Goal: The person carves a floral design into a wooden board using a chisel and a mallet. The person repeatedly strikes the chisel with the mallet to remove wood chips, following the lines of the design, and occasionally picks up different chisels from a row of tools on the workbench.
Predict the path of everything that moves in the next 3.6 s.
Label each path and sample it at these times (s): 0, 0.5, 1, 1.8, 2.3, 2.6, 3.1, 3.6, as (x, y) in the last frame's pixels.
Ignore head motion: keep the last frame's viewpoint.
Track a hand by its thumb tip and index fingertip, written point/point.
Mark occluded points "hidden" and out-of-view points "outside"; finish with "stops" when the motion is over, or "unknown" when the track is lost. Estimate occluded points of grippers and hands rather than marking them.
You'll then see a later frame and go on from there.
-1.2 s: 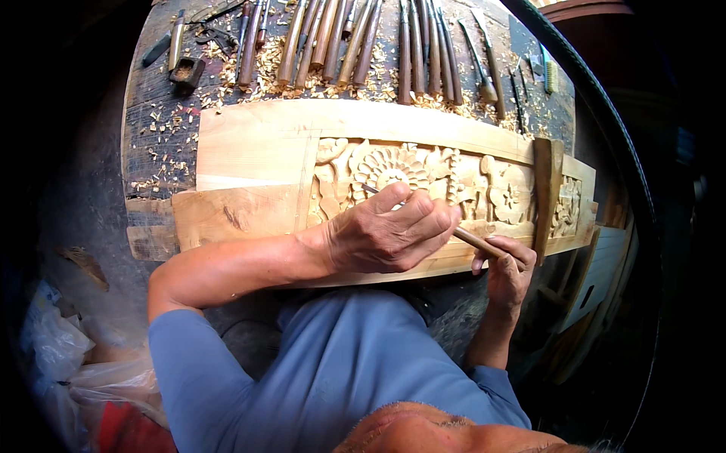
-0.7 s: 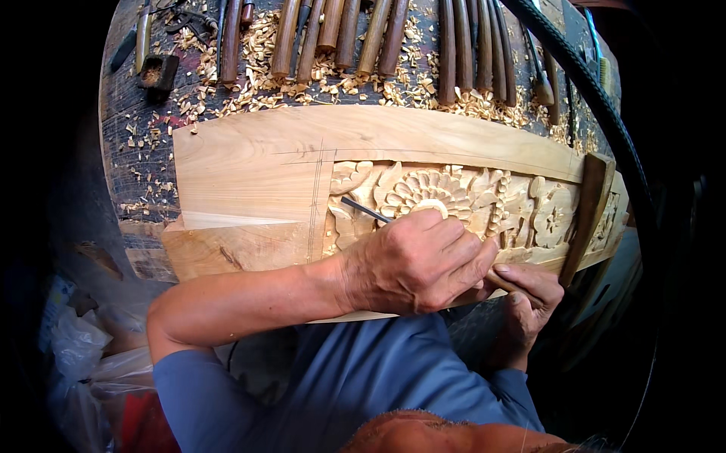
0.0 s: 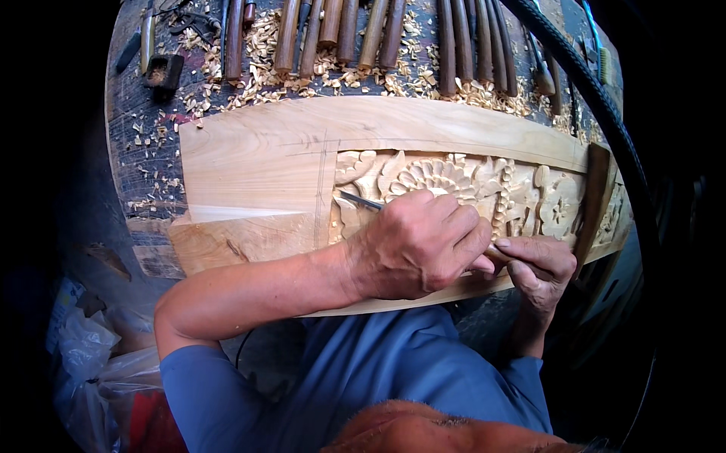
wood-handled carving chisel: (492, 251) (500, 244) (500, 271) (494, 265) (499, 248) (512, 265) (505, 258) (511, 229)
left hand: (481, 266)/(464, 234) (478, 254)/(470, 226) (475, 276)/(491, 233) (481, 280)/(478, 239) (483, 260)/(473, 225) (486, 263)/(507, 235) (472, 251)/(493, 224) (474, 230)/(500, 201)
right hand: (506, 264)/(501, 238) (518, 249)/(501, 231) (510, 282)/(503, 258) (508, 280)/(505, 252) (507, 262)/(504, 235) (520, 271)/(512, 249) (517, 264)/(507, 241) (531, 236)/(518, 214)

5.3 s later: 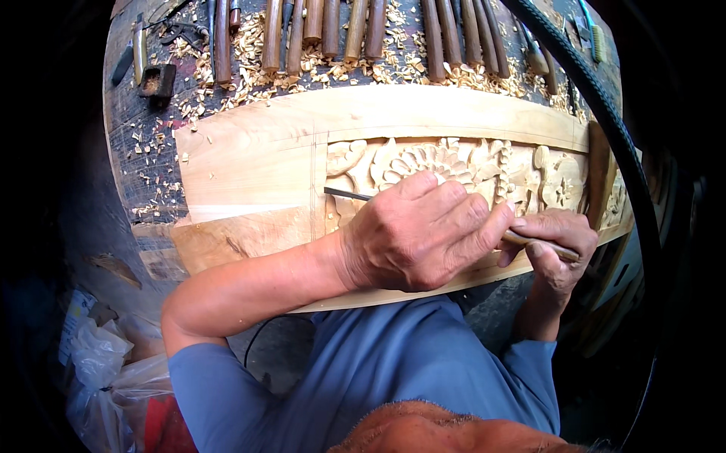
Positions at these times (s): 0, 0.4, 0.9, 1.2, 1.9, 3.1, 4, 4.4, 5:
wood-handled carving chisel: (512, 236) (505, 239) (520, 254) (515, 274) (421, 292) (387, 279) (405, 272) (417, 292) (487, 296)
left hand: (482, 243)/(492, 206) (474, 240)/(490, 204) (480, 259)/(497, 224) (483, 266)/(506, 237) (448, 318)/(444, 247) (411, 310)/(389, 246) (411, 304)/(397, 240) (410, 302)/(413, 258) (392, 287)/(392, 269)
right hand: (524, 244)/(511, 219) (516, 250)/(506, 224) (531, 262)/(515, 236) (512, 296)/(516, 251) (428, 312)/(433, 299) (396, 315)/(400, 306) (428, 306)/(421, 301) (432, 336)/(431, 322) (542, 320)/(523, 279)

